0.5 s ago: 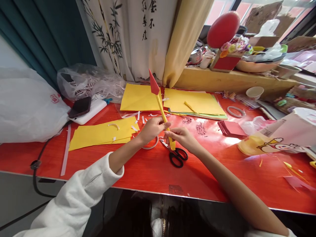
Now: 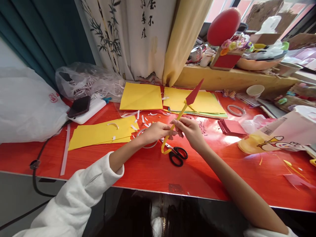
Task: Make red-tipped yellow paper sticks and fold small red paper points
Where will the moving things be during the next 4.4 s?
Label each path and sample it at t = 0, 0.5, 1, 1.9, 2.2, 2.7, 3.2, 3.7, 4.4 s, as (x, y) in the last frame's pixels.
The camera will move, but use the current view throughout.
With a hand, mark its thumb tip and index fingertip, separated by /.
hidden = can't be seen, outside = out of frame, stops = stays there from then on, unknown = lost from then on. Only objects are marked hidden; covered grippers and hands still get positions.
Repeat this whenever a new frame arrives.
red-tipped yellow paper stick: (181, 113) (188, 112) (182, 113) (194, 106) (189, 107) (178, 106) (174, 109) (182, 106) (180, 105)
left hand: (177, 132)/(173, 138) (178, 130)/(172, 141) (177, 134)/(173, 140) (168, 114)/(165, 110) (165, 112)/(166, 109) (173, 119)/(171, 119) (173, 120)/(169, 122) (175, 123)/(177, 114) (175, 125)/(179, 116)
right hand: (176, 120)/(174, 126) (175, 125)/(175, 128) (173, 126)/(175, 133) (187, 111)/(184, 118) (184, 113)/(179, 116) (179, 117)/(171, 116) (171, 123)/(167, 126) (178, 118)/(173, 118) (175, 122)/(171, 123)

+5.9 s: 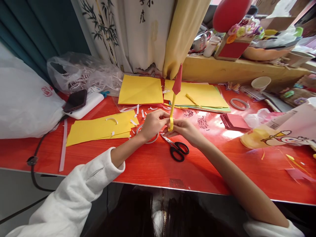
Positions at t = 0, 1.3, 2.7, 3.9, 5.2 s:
red-tipped yellow paper stick: (173, 104) (174, 118) stops
black-handled scissors: (175, 147) (176, 150) (174, 139) (166, 144) (165, 144)
thin white tape roll: (148, 134) (152, 140) hidden hidden (150, 127)
left hand: (171, 117)/(172, 120) (156, 128)/(155, 130) (168, 124)/(165, 127) (176, 121)/(174, 123) (161, 104)/(169, 87)
right hand: (167, 124)/(164, 127) (166, 138)/(165, 132) (170, 135)/(172, 136) (179, 126)/(175, 121) (168, 147)/(170, 144)

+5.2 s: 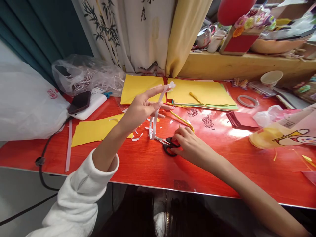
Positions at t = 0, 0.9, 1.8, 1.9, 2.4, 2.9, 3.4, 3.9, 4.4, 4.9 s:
black-handled scissors: (168, 144) (186, 125) (187, 131) (187, 131) (186, 129) (187, 127) (176, 142) (182, 130) (181, 126) (183, 124)
thin white tape roll: (153, 128) (153, 128) (152, 139) (152, 139) (152, 138) (153, 136) (147, 130) (150, 123) (153, 126) (151, 127)
left hand: (164, 103)/(172, 85) (157, 103)/(169, 88) (169, 120)/(185, 106) (169, 121)/(185, 107) (168, 119)/(184, 105) (167, 117)/(179, 103) (161, 98)/(166, 101) (168, 105)/(167, 113) (171, 108)/(172, 117) (168, 107)/(168, 116)
right hand: (172, 147)/(174, 144) (187, 133)/(178, 118) (182, 141)/(177, 130) (182, 142)/(176, 131) (182, 137)/(178, 132) (183, 136)/(179, 130) (177, 152)/(168, 134) (174, 136)/(173, 127) (176, 134)/(179, 132) (180, 127)/(181, 125)

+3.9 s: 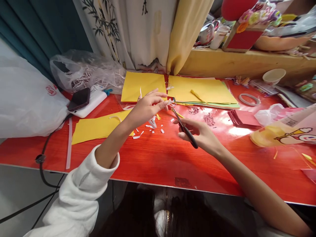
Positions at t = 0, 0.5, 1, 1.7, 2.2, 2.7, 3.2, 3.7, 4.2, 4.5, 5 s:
red-tipped yellow paper stick: (180, 116) (180, 116) (180, 116) (180, 116) (182, 116) (184, 115) (188, 118) (181, 120) stops
black-handled scissors: (184, 128) (184, 123) (186, 121) (203, 127) (202, 131) stops
thin white tape roll: (152, 121) (154, 124) (153, 125) (165, 124) stops
small piece of white tape: hidden hidden (177, 103) (181, 105) (179, 103) (179, 102) (185, 118) (186, 125) (185, 128) stops
left hand: (170, 103)/(169, 111) (173, 106)/(174, 115) (170, 105)/(170, 114) (172, 109)/(181, 107) (175, 110)/(184, 102) (176, 104)/(174, 107) (180, 116)/(181, 118) (180, 121)/(184, 114) (180, 124)/(178, 122) stops
right hand: (176, 134)/(174, 125) (178, 132)/(181, 130) (182, 125)/(182, 122) (196, 117)/(196, 117) (192, 120)/(191, 123) (200, 112)/(201, 103) (196, 118)/(187, 113) (191, 123)/(184, 108) (191, 125)/(181, 110) (190, 125)/(180, 112) (189, 126)/(180, 114)

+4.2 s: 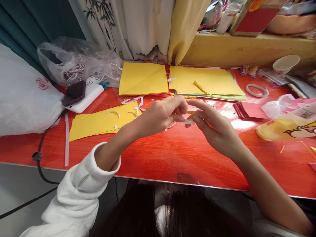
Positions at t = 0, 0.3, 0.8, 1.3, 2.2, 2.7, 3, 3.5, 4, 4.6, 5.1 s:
red-tipped yellow paper stick: (190, 112) (190, 113) (190, 113) (189, 115) (196, 117) (194, 118) (194, 119) (197, 114) (200, 117) (205, 113) (201, 107)
small piece of white tape: (190, 122) (190, 122) (190, 122) (190, 122) (195, 116) (193, 116) (190, 115) hidden hidden hidden hidden
left hand: (184, 117)/(182, 116) (185, 117)/(183, 117) (186, 118)/(183, 118) (187, 119)/(185, 118) (191, 114)/(184, 122) (191, 113)/(186, 119) (186, 111)/(184, 118) (192, 119)/(191, 121) (187, 111)/(192, 114) (190, 119)/(195, 114) (192, 119)/(196, 115)
right hand: (195, 119)/(185, 102) (195, 119)/(184, 105) (194, 120)/(183, 106) (195, 120)/(185, 102) (201, 112)/(192, 99) (197, 116)/(191, 101) (199, 117)/(192, 101) (193, 123)/(192, 124) (194, 123)/(194, 126) (199, 121)/(192, 121) (199, 121)/(193, 124)

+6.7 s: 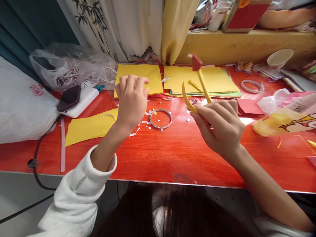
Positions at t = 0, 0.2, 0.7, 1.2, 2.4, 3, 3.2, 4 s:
red-tipped yellow paper stick: (205, 88) (223, 77) (169, 98) (199, 88) (201, 77) (186, 84) (185, 85) (198, 78)
left hand: (155, 90)/(152, 89) (180, 107)/(180, 97) (170, 95)/(171, 93) (179, 103)/(183, 86) (180, 109)/(184, 108) (181, 114)/(188, 113) (180, 114)/(187, 113) (183, 114)/(202, 100)
right hand: (194, 115)/(189, 111) (193, 115)/(187, 109) (209, 97)/(209, 86) (198, 100)/(191, 102) (198, 103)/(185, 103) (190, 111)/(177, 113) (189, 112)/(176, 116) (197, 104)/(185, 108)

